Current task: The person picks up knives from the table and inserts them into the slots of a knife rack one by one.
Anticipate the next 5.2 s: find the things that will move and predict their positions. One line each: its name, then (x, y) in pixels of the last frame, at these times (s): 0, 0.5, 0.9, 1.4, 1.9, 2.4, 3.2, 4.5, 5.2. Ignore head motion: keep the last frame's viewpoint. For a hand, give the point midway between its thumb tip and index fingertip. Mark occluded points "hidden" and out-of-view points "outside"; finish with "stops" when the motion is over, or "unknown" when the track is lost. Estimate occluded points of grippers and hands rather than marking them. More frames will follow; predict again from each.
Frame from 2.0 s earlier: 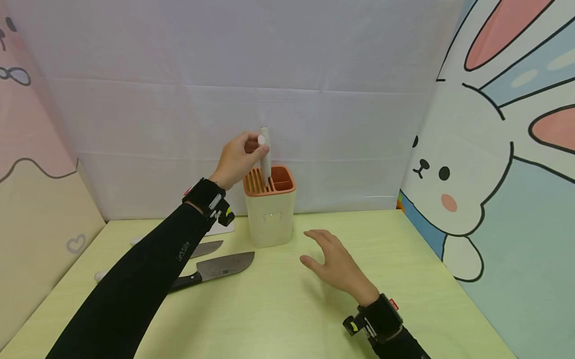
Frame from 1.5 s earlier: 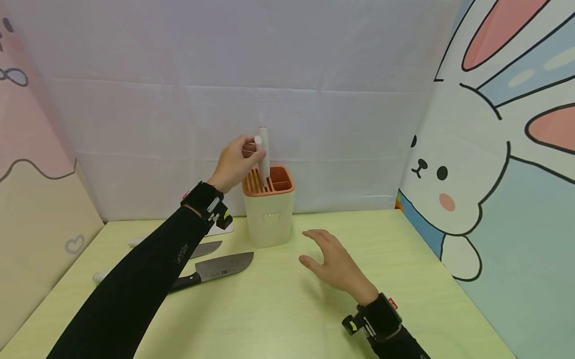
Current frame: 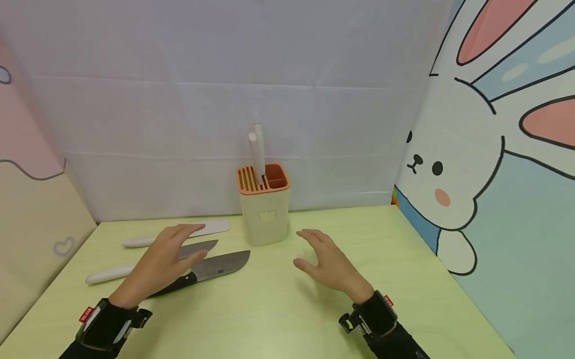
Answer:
black-handled knife: (199, 270) (199, 270) (199, 270) (199, 270) (199, 271) (203, 272) (229, 270) (271, 272) (285, 272)
left hand: (205, 240) (197, 257) (194, 263) (185, 280) (182, 287) (186, 288) (213, 285) (255, 284) (271, 285)

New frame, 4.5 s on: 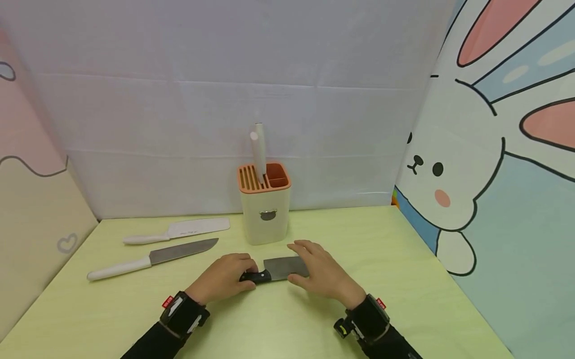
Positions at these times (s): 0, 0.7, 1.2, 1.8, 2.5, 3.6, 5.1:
black-handled knife: (271, 270) (285, 270) (287, 271) (286, 272) (286, 272) (285, 274) (285, 253)
left hand: (255, 282) (271, 284) (273, 284) (269, 265) (248, 229) unknown

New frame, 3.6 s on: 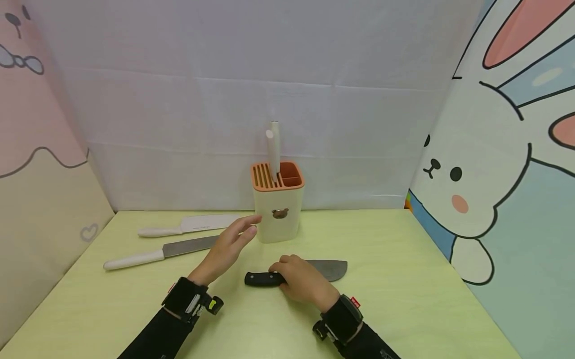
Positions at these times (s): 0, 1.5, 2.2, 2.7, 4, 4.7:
black-handled knife: (296, 273) (297, 253) (298, 238) (298, 238) (294, 238) (294, 238)
right hand: (275, 278) (283, 251) (290, 228) (294, 222) stops

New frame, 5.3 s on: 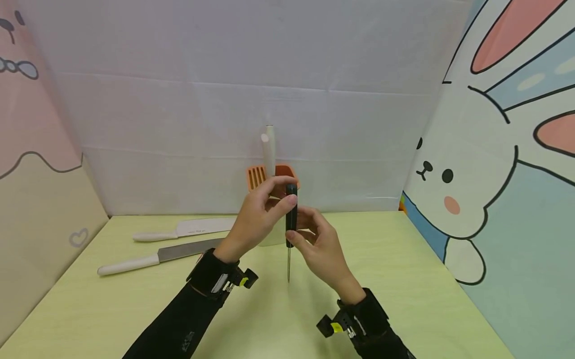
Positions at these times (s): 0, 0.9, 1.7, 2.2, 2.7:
black-handled knife: (290, 240) (289, 238) (287, 226) (276, 199) (268, 171)
left hand: (295, 190) (295, 198) (292, 185) (280, 156) (271, 122)
right hand: (288, 222) (288, 220) (292, 216) (294, 220) (302, 228)

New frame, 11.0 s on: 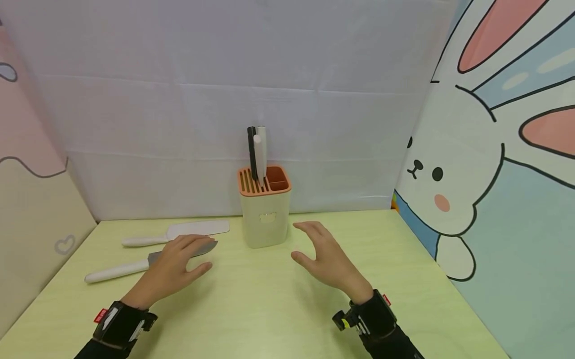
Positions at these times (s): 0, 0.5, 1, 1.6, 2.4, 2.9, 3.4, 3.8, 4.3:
white-handled chef's knife with gray blade: (152, 259) (152, 259) (152, 259) (152, 259) (153, 262) (158, 263) (171, 263) (186, 262) (207, 261)
left hand: (211, 253) (193, 255) (170, 253) (143, 265) (138, 272) (144, 273) (157, 273) (171, 272) (194, 270)

